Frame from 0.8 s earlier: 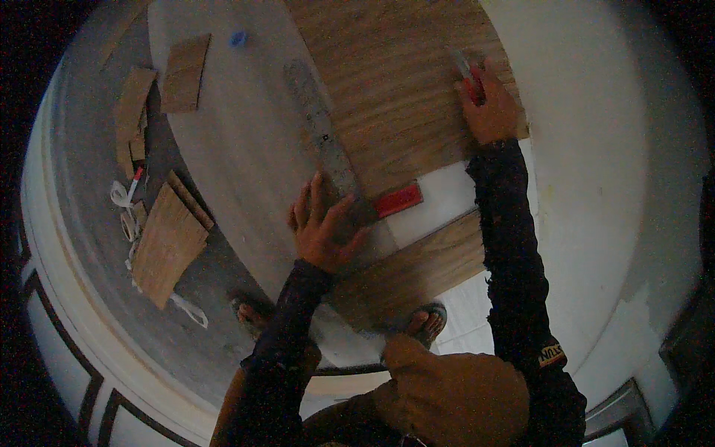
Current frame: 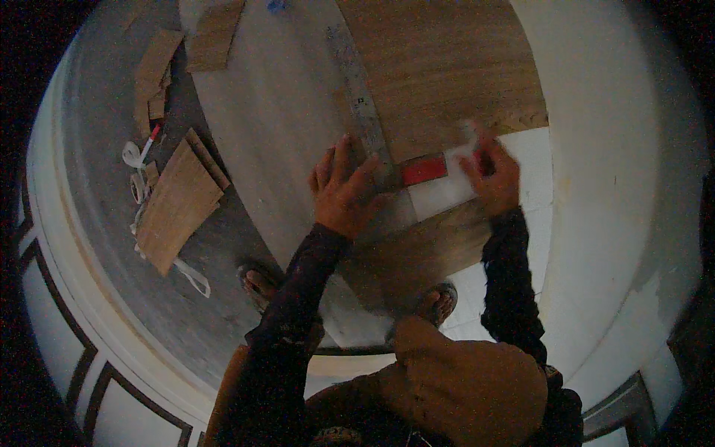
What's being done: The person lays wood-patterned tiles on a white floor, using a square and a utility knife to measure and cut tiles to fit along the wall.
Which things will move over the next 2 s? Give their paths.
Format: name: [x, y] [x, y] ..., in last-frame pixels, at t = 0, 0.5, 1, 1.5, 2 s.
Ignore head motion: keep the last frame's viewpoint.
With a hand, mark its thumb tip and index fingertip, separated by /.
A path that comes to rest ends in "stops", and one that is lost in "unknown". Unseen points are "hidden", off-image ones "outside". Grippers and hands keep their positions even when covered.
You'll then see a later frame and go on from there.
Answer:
red utility knife: [479, 153] [457, 174] [452, 179] [447, 181] [443, 179]
left hand: [381, 199]/[375, 159] [391, 193]/[380, 154] [397, 196]/[373, 149] [394, 196]/[374, 153] [387, 194]/[371, 153]
right hand: [463, 163]/[473, 129] [451, 180]/[455, 156] [456, 186]/[450, 164] [455, 185]/[449, 161] [449, 186]/[442, 158]

